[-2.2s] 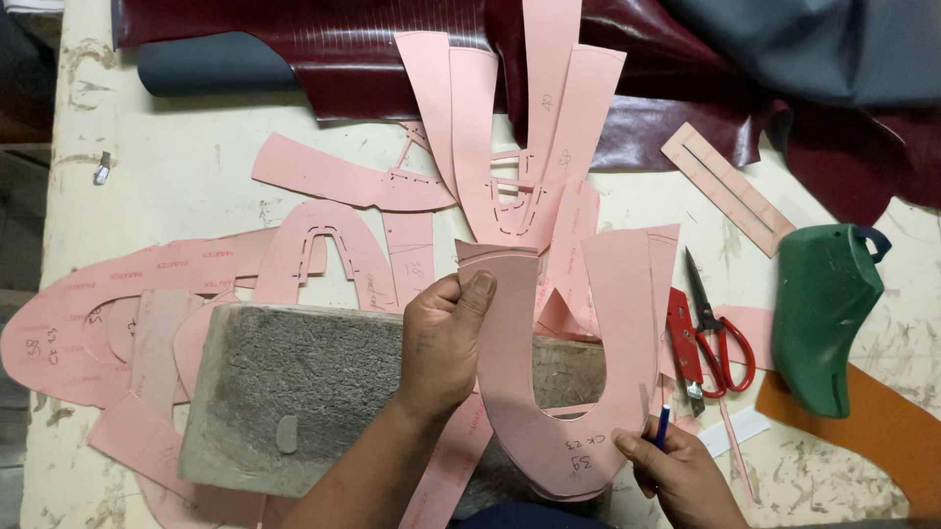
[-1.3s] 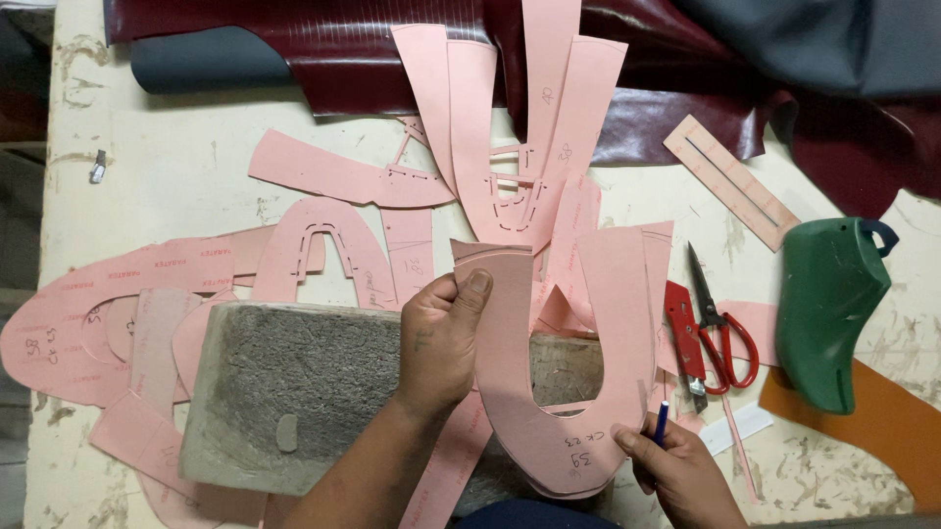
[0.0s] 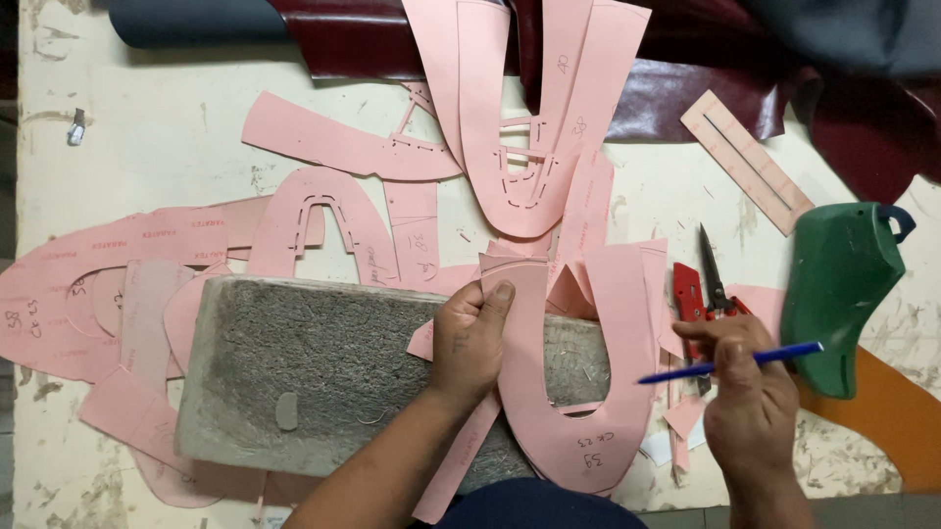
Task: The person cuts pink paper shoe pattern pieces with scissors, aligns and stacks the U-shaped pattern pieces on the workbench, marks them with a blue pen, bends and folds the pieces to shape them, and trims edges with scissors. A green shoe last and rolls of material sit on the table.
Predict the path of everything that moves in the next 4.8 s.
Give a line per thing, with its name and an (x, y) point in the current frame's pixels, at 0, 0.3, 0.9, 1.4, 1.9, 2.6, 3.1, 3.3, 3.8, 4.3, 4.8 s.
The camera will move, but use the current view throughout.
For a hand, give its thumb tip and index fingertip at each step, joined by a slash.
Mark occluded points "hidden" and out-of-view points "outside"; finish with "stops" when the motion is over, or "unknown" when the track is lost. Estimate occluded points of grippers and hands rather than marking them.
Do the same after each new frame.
plain pink U-shaped paper pattern marked 39 CK: (576, 436) (568, 437) (561, 431) (564, 429) (569, 429) (582, 441) (616, 475) (611, 478) (669, 456) (687, 357) (796, 350)
pink U-shaped paper pattern with slots and crossbar: (581, 408) (578, 408) (577, 409) (579, 408) (580, 408) (582, 404) (586, 381) (574, 378) (516, 422) (524, 454) (557, 442)
blue pen: (731, 363) (598, 310) (561, 281) (587, 276) (610, 280) (684, 350) (724, 359) (705, 344) (781, 337) (785, 297) (671, 341)
left hand: (508, 289)/(522, 304) (511, 289)/(524, 301) (513, 290)/(527, 299) (511, 288)/(529, 295) (511, 288)/(525, 299) (501, 279)/(518, 285) (486, 307)/(547, 306) (477, 325)/(533, 320) (455, 345)/(486, 328) (376, 374)/(406, 353) (439, 360)/(463, 341)
right hand: (730, 342)/(688, 339) (565, 314)/(561, 298) (521, 287)/(530, 273) (553, 277)/(557, 270) (575, 277)/(580, 272) (652, 349)/(671, 339) (675, 360)/(667, 361) (660, 349)/(653, 347) (728, 339)/(722, 330) (745, 283)/(749, 278) (645, 363)/(629, 344)

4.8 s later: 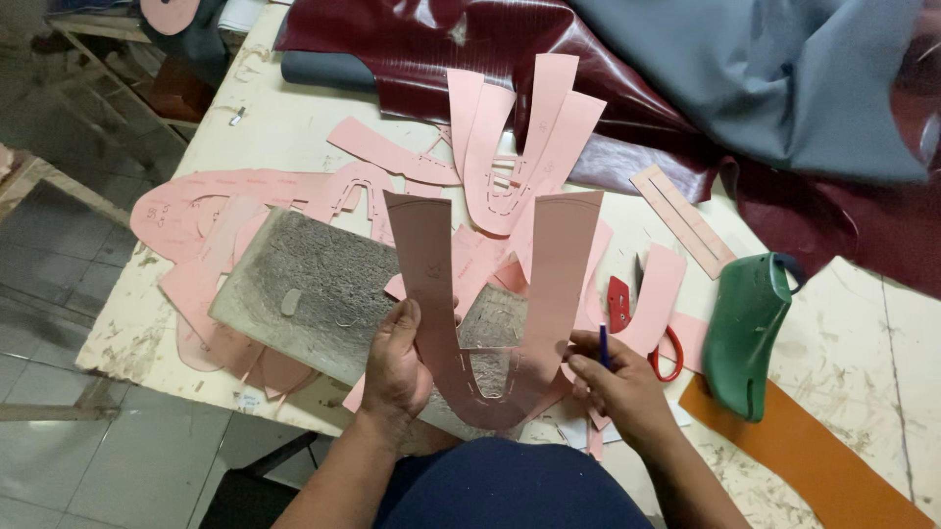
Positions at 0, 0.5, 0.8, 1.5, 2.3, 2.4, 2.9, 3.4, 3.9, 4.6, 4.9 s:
plain pink U-shaped paper pattern marked 39 CK: (647, 316) (647, 316) (647, 316) (647, 316) (647, 316) (647, 316) (606, 352) (582, 337) (524, 367) (510, 311) (502, 311)
pink U-shaped paper pattern with slots and crossbar: (491, 407) (497, 406) (497, 404) (498, 401) (489, 405) (488, 405) (467, 397) (456, 395) stops
blue pen: (603, 348) (591, 344) (596, 350) (604, 345) (608, 340) (607, 339) (646, 375) (665, 383) (591, 412) (622, 355) (613, 351)
left hand: (413, 305)/(434, 298) (447, 322)/(463, 320) (454, 319)/(471, 317) (448, 317)/(466, 311) (448, 313)/(462, 307) (448, 311)/(462, 307) (411, 318)/(413, 302) (456, 308)/(441, 275) (500, 260)/(427, 194) (467, 289)/(522, 268) (483, 298)/(532, 270)
right hand: (578, 360)/(571, 348) (564, 356)/(561, 350) (570, 356)/(563, 353) (579, 350)/(573, 350) (582, 344)/(578, 353) (581, 344)/(577, 351) (626, 372)/(656, 371) (617, 380)/(637, 358) (559, 431)/(563, 395) (570, 350)/(583, 306) (563, 347)/(569, 308)

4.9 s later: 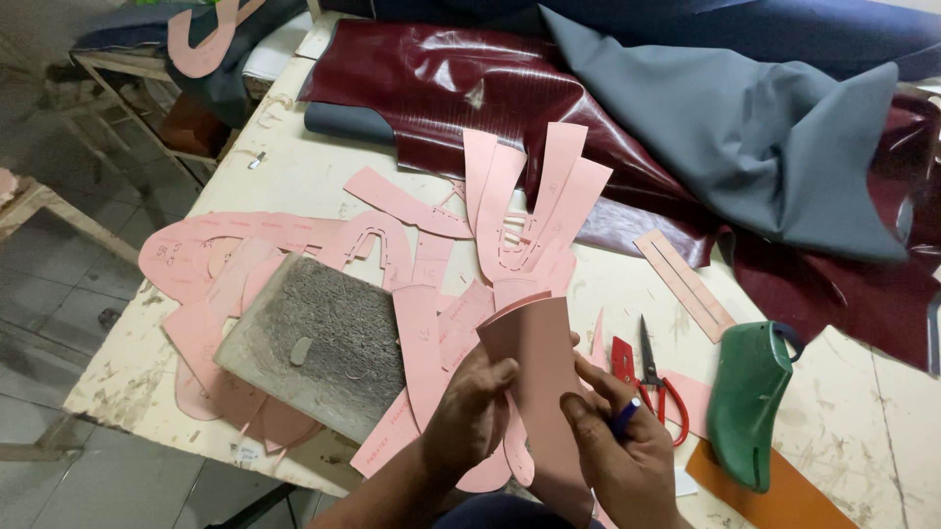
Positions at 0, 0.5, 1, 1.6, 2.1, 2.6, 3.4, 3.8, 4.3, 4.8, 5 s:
plain pink U-shaped paper pattern marked 39 CK: (540, 389) (535, 395) (532, 399) (533, 400) (543, 416) (558, 397) (545, 391) (565, 422) (553, 406) (539, 405) (533, 395)
blue pen: (625, 417) (605, 410) (604, 413) (603, 398) (638, 360) (667, 362) (643, 360) (665, 355) (750, 365) (724, 375) (718, 376)
left hand: (508, 366)/(554, 338) (523, 349)/(556, 324) (520, 347)/(556, 331) (519, 348)/(561, 340) (559, 376)/(583, 380) (551, 363)/(564, 350) (538, 361)/(541, 335) (568, 410)/(563, 362) (509, 480)/(488, 351) (481, 457)/(472, 355) (468, 444)/(457, 341)
right hand: (576, 412)/(581, 371) (565, 413)/(562, 375) (560, 414)/(561, 379) (555, 400)/(560, 375) (575, 359)/(568, 345) (601, 350)/(601, 337) (581, 363)/(593, 354) (621, 360)/(612, 357) (696, 352)/(690, 348) (672, 365)/(666, 360) (668, 368)/(661, 363)

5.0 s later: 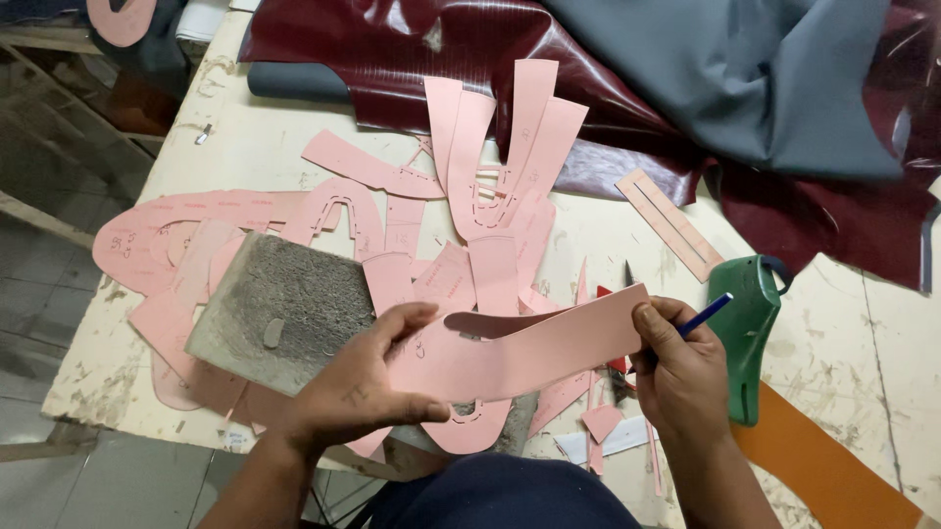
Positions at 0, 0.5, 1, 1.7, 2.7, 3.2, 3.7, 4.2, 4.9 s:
plain pink U-shaped paper pattern marked 39 CK: (503, 359) (481, 343) (458, 339) (448, 343) (439, 343) (431, 339) (425, 332) (424, 333) (419, 339)
blue pen: (703, 316) (711, 350) (683, 365) (676, 372) (669, 376) (652, 370) (649, 354) (642, 348) (649, 362)
left hand: (445, 412)/(431, 306) (389, 371)/(354, 272) (376, 328)/(373, 264) (374, 329)/(373, 272) (368, 331)/(367, 292) (362, 327)/(362, 291) (359, 322)/(358, 294) (354, 324)/(358, 302) (349, 333)/(352, 300)
right hand: (651, 312)/(645, 309) (656, 327)/(649, 327) (628, 362)/(627, 354) (617, 369)/(616, 359) (609, 374)/(608, 360) (597, 371)/(594, 364) (596, 356)/(581, 350) (591, 350)/(578, 342) (596, 360)/(584, 352)

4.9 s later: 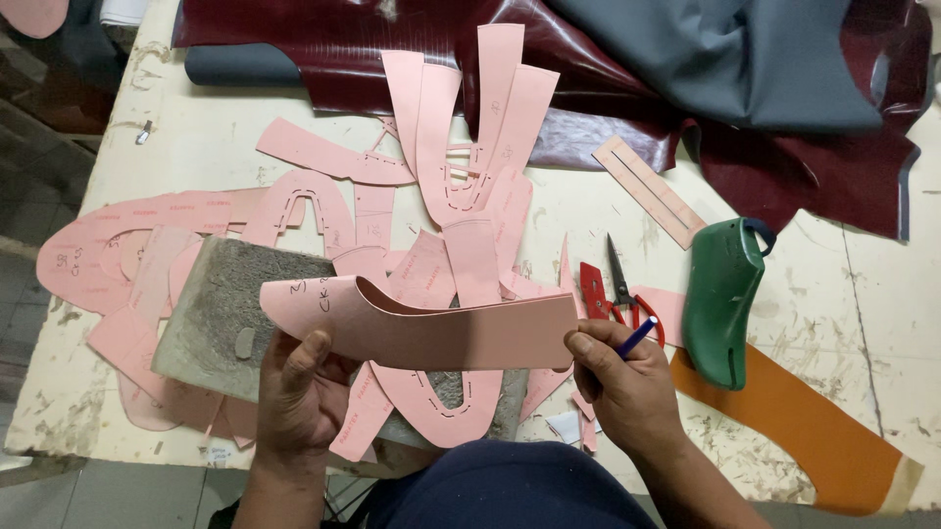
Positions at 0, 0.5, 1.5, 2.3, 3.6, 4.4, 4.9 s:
plain pink U-shaped paper pattern marked 39 CK: (397, 335) (406, 332) (417, 335) (413, 340) (406, 337) (403, 338) (423, 339)
left hand: (320, 336)/(321, 300) (329, 325)/(326, 296) (342, 335)/(334, 299) (336, 338)/(332, 305) (334, 326)/(330, 299) (332, 331)/(328, 299) (347, 330)/(341, 303)
right hand: (582, 341)/(569, 333) (585, 334)/(574, 336) (598, 338)/(586, 336) (595, 344)/(585, 342) (575, 343)/(564, 343) (575, 346)/(568, 344) (597, 346)/(588, 344)

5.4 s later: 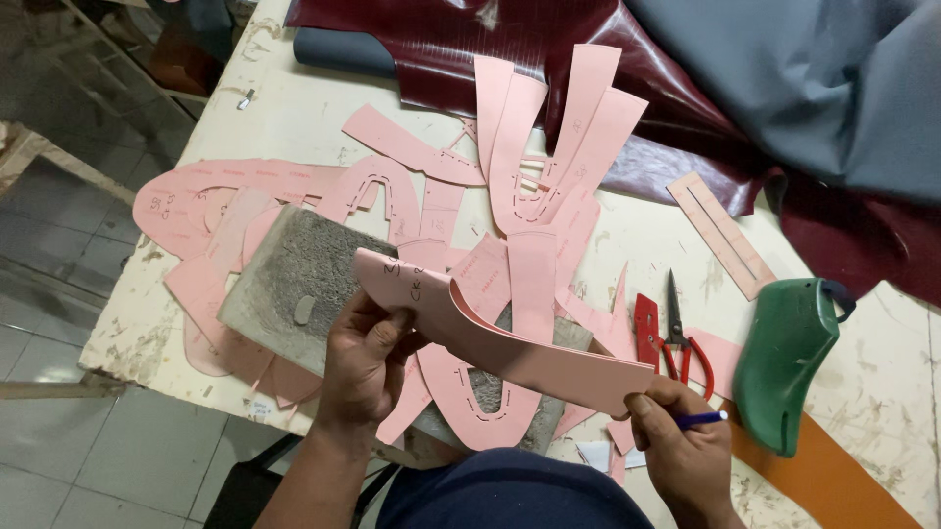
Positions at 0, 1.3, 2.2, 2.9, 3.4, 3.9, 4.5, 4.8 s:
plain pink U-shaped paper pattern marked 39 CK: (473, 338) (474, 265) (452, 277) (464, 297) (468, 300) (479, 304) (502, 324) (494, 331)
blue pen: (700, 420) (606, 411) (604, 386) (608, 406) (613, 405) (631, 388) (685, 362) (683, 374)
left hand: (398, 312)/(403, 280) (483, 284)/(490, 265) (467, 279)/(471, 259) (437, 253)/(456, 244) (443, 261)/(456, 248) (453, 270)/(459, 252) (467, 309)/(472, 288) (428, 285)/(438, 274)
right hand: (640, 399)/(633, 395) (556, 414)/(564, 351) (551, 391)/(539, 370) (558, 402)/(548, 402) (566, 405)/(555, 403) (582, 394)/(574, 366) (630, 365)/(633, 350) (627, 378)/(630, 360)

